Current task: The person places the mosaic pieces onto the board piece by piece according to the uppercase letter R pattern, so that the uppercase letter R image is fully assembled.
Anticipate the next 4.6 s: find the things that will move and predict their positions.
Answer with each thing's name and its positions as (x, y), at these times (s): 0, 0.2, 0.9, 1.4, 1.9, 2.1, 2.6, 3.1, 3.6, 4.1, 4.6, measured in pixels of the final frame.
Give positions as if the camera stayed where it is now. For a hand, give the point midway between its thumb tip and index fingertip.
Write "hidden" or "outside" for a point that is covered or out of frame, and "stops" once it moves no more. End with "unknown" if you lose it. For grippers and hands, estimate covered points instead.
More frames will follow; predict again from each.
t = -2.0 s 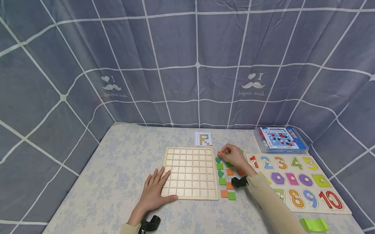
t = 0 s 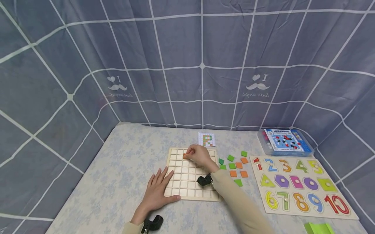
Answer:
right hand: (184, 156) (184, 156) (185, 156) (186, 156) (203, 147) (213, 146) (227, 150) (229, 154) (228, 157) stops

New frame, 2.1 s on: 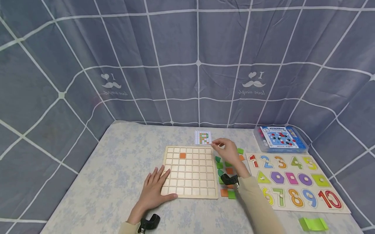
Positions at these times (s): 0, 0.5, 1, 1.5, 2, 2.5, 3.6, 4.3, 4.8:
light green square tile: hidden (227, 156) (227, 156) (227, 155) (227, 156) (227, 155) (211, 152) (191, 154) (189, 156)
right hand: (210, 144) (223, 148) (225, 152) (225, 155) (225, 156) (224, 156) (209, 152) (189, 153) (188, 154)

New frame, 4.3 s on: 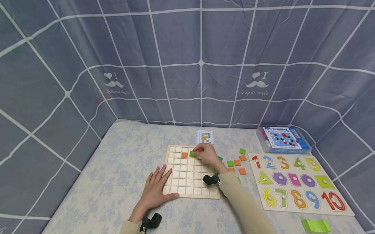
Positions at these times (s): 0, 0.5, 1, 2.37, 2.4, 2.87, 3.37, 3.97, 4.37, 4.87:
right hand: (191, 153) (189, 154) (190, 155) (218, 151) (220, 152) (239, 156) (241, 158) stops

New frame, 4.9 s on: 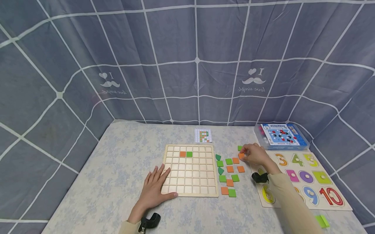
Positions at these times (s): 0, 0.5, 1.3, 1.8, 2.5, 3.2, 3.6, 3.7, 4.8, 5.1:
orange square tile: (241, 156) (241, 156) (241, 156) (234, 153) (211, 151) (197, 153) stops
right hand: (240, 157) (240, 157) (239, 156) (232, 154) (208, 152) (196, 154) (194, 154) (194, 154) (195, 154) (203, 151)

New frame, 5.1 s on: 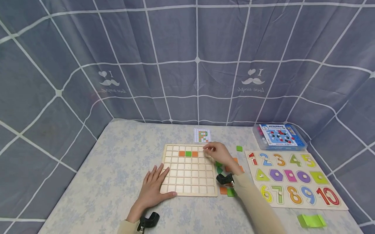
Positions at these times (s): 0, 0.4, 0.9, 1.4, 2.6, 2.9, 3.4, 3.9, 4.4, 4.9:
dark green quarter-circle tile: (217, 157) (217, 157) (217, 157) (217, 156) (218, 154) (218, 153) (211, 152) (205, 152) (202, 154) (201, 155)
right hand: (202, 150) (215, 150) (217, 156) (216, 158) (216, 153) (215, 150) (208, 150) (202, 150) (199, 150) (198, 151)

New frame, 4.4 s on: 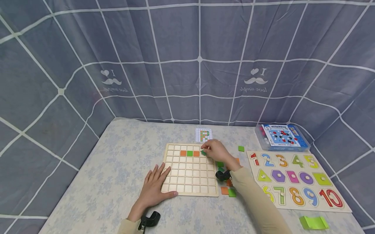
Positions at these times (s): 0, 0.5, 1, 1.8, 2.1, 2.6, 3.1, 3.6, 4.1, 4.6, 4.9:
right hand: (200, 150) (199, 151) (199, 153) (199, 154) (199, 154) (200, 154) (209, 145) (224, 140) (233, 142) (236, 145) (236, 147)

